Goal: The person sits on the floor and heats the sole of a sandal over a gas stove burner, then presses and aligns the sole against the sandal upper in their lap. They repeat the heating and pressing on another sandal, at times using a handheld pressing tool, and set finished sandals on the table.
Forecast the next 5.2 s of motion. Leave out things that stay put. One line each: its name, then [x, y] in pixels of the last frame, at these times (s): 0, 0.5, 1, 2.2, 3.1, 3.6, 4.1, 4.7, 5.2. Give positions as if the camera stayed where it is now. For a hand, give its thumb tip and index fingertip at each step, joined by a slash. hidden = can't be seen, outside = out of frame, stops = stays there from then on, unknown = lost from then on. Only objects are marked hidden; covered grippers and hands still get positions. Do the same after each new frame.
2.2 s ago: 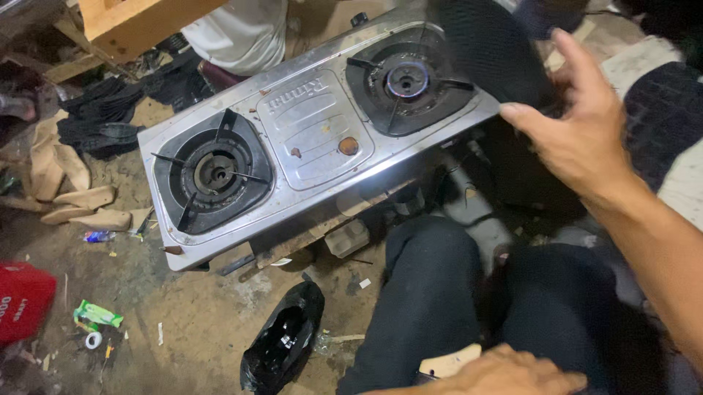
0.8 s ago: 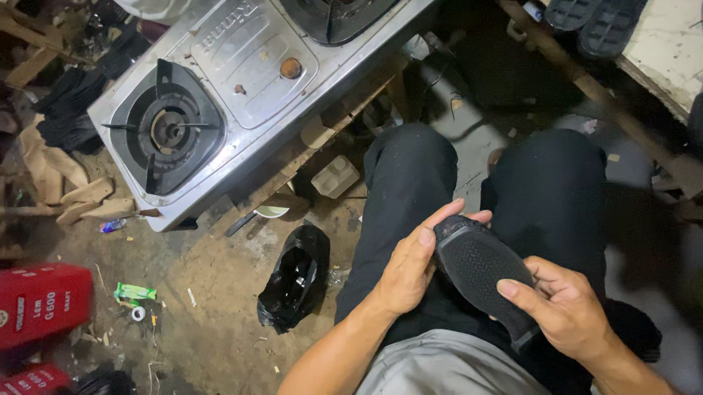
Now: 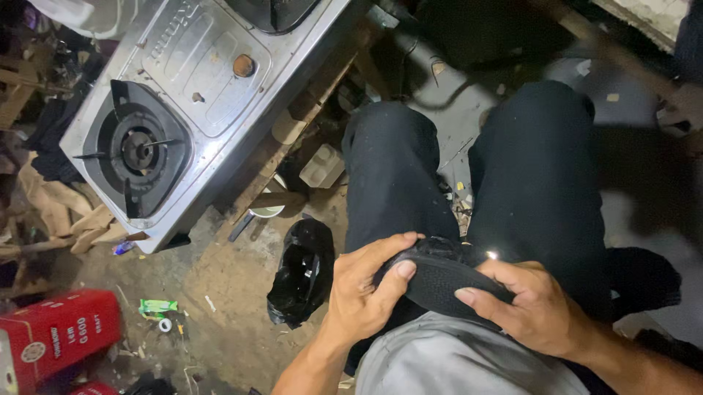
black rubber sole: [453, 289] [435, 304] [444, 308] [479, 259] [482, 244] [479, 239] [473, 288] [454, 307] [416, 327]
black buckled sandal upper on a wooden last: [442, 252] [445, 271] [450, 280] [478, 225] [489, 173] [471, 190] [464, 250] [449, 282] [414, 296]
left hand: [410, 266]/[412, 234] [399, 286]/[398, 274] [399, 294]/[387, 277] [436, 265]/[426, 239] [478, 210]/[467, 190] [482, 218]/[489, 153] [474, 269]/[465, 226] [462, 312]/[459, 280] [388, 329]/[389, 293]
right hand: [464, 297]/[469, 295] [450, 313]/[457, 305] [483, 318]/[492, 307] [527, 255]/[546, 210] [510, 223]/[521, 198] [508, 228]/[520, 203] [483, 293]/[492, 264] [468, 311]/[471, 292] [440, 323]/[445, 303]

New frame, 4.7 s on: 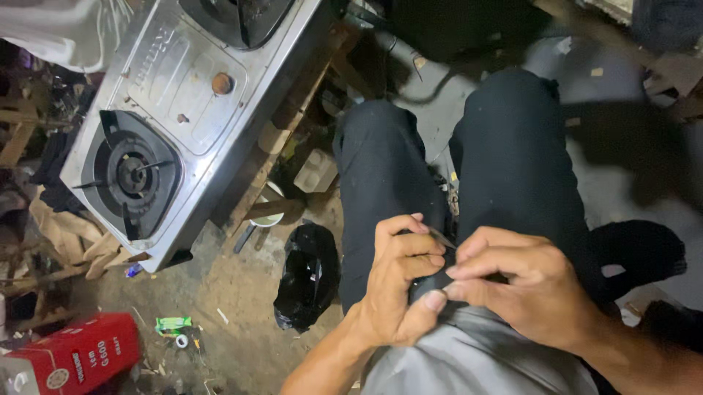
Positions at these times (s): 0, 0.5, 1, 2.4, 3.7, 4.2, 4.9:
black rubber sole: [437, 292] [408, 315] hidden hidden hidden hidden [420, 285]
black buckled sandal upper on a wooden last: [431, 269] [403, 286] [404, 293] [442, 303] [437, 245] [445, 252] [406, 290]
left hand: [444, 296]/[437, 266] [380, 320]/[378, 285] [389, 321]/[381, 305] [451, 329]/[453, 276] [418, 239]/[377, 155] [410, 251]/[396, 168] [378, 203]/[389, 186]
right hand: [452, 295]/[454, 276] [431, 310]/[434, 290] [418, 312]/[435, 308] [460, 322]/[468, 288] [457, 294]/[466, 229] [456, 300]/[466, 239] outside

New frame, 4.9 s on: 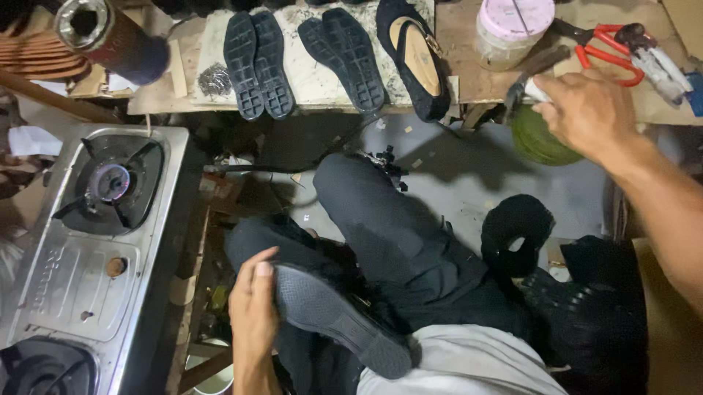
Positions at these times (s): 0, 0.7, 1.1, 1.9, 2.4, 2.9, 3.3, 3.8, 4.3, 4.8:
black rubber sole: [338, 318] [384, 279] [384, 267] [375, 267] [344, 249] [381, 293] [367, 267] [353, 241] [359, 239] [368, 249]
black buckled sandal upper on a wooden last: [330, 329] [374, 295] [373, 283] [366, 281] [339, 257] [372, 298] [410, 290] [338, 257] [340, 250] [350, 260]
hammer with white-wrapped handle: [535, 88] [449, 255] [431, 249] [403, 214] [429, 245] [473, 245] [479, 248] [440, 292] [459, 280] [430, 236]
left hand: [267, 270]/[276, 256] [320, 234]/[333, 231] [338, 224]/[347, 228] [375, 251]/[344, 234] [364, 263]/[333, 220] [393, 311]/[370, 261] [432, 317]/[364, 231] [326, 277]/[370, 252] [338, 267]/[380, 256] [348, 279]/[381, 267]
right hand: [536, 109]/[542, 77] [414, 268]/[402, 255] [398, 259]/[393, 247] [368, 233]/[366, 234] [388, 261]/[370, 238] [434, 281]/[413, 268] [447, 280]/[423, 241] [418, 301]/[405, 245] [416, 305]/[407, 283] [398, 253]/[395, 246]

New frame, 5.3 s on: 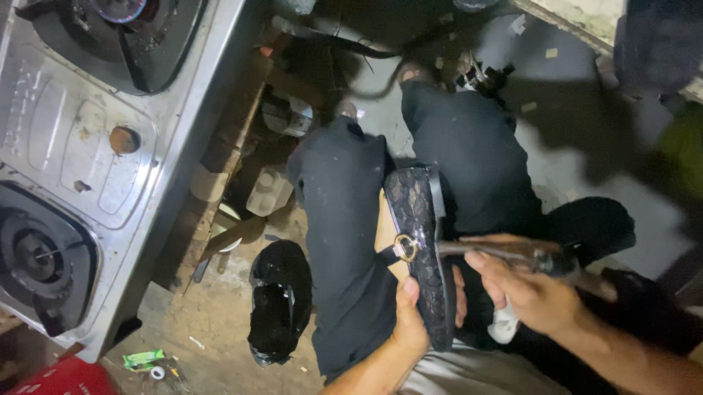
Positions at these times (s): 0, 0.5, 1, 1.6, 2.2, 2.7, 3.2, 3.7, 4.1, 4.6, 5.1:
black rubber sole: [444, 247] [448, 276] [447, 274] [453, 276] [450, 272] [442, 301] [467, 383] outside outside [442, 259] [444, 261]
black buckled sandal upper on a wooden last: [416, 247] [421, 281] [421, 275] [426, 278] [423, 276] [408, 296] [428, 382] outside outside [418, 269] [420, 264]
hammer with white-wrapped handle: [533, 263] [544, 292] [543, 283] [552, 276] [555, 261] [565, 293] [607, 392] [625, 360] outside [594, 347] [565, 320]
left hand: [406, 279]/[457, 282] [414, 241]/[408, 198] [415, 227]/[413, 197] [425, 223]/[418, 216] [426, 233]/[417, 225] [422, 306]/[406, 251] outside/[436, 364] outside outside/[378, 374] [400, 262]/[450, 261] [409, 272]/[437, 262]
right hand: [482, 262]/[470, 257] [499, 289]/[474, 280] [477, 280]/[460, 262] [481, 277]/[467, 263] [484, 265]/[473, 248] [506, 298]/[480, 268] outside/[496, 354] [528, 374]/[511, 312] outside/[494, 364] [531, 336]/[515, 299] [506, 330]/[490, 315]

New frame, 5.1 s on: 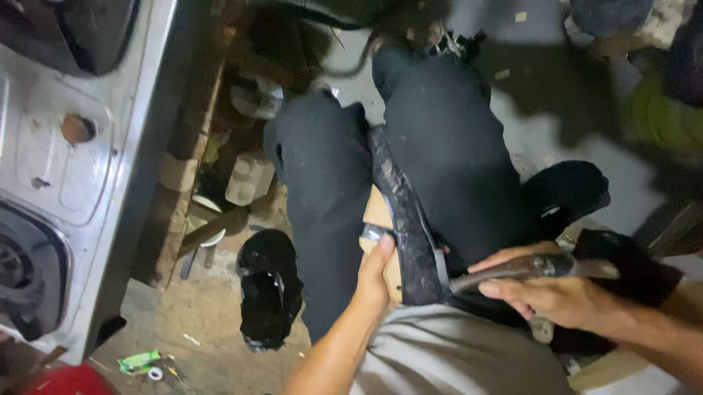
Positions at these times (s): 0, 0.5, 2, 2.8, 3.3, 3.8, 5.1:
black rubber sole: [423, 225] [427, 226] [391, 197] [393, 147] [395, 159] [398, 154] [393, 142]
black buckled sandal upper on a wooden last: [400, 230] [403, 230] [368, 181] [366, 138] [393, 181] [397, 177] [396, 169]
hammer with white-wrapped handle: [540, 269] [528, 256] [462, 259] [405, 192] [441, 163] [431, 178] [644, 165]
left hand: [389, 239]/[417, 227] [395, 247]/[411, 233] [354, 271]/[324, 202] [331, 191]/[314, 159] [318, 170]/[317, 150] [316, 166]/[318, 148] [395, 188]/[350, 132]
right hand: [486, 284]/[471, 273] [466, 277]/[452, 269] [460, 283]/[459, 245] [421, 235]/[413, 186] [446, 214]/[453, 181] [467, 231]/[459, 203] [536, 248]/[547, 193]

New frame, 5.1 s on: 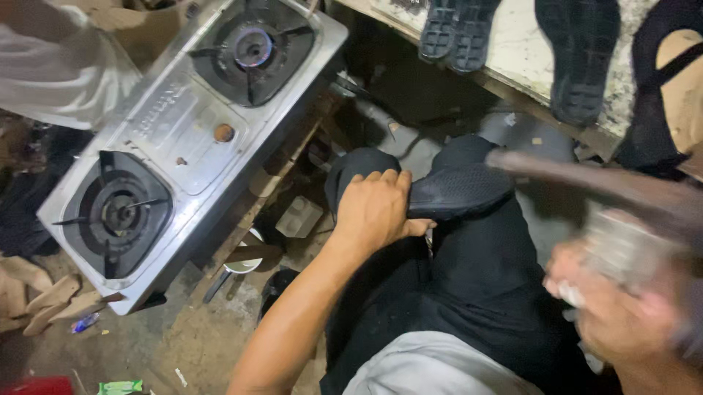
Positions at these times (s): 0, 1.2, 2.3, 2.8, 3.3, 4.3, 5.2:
black rubber sole: [434, 195] [448, 204] [443, 209] [440, 206] [433, 206] [416, 177] [428, 167]
black buckled sandal upper on a wooden last: [433, 216] [445, 224] [439, 232] [436, 228] [433, 230] [413, 200] [427, 187]
hammer with white-wrapped handle: [615, 214] [560, 265] [686, 340] [510, 246] [488, 248] [432, 188] [589, 252]
left hand: [431, 231]/[402, 183] [428, 223]/[427, 180] [426, 238]/[427, 184] [420, 218]/[429, 175] [391, 242]/[403, 184] [396, 213]/[373, 174] [390, 200]/[376, 165]
right hand: [542, 275]/[550, 235] [493, 279]/[504, 262] [593, 287]/[588, 270] [513, 278]/[525, 278] [482, 275]/[495, 258] [435, 228]/[444, 199] [524, 234]/[531, 222]

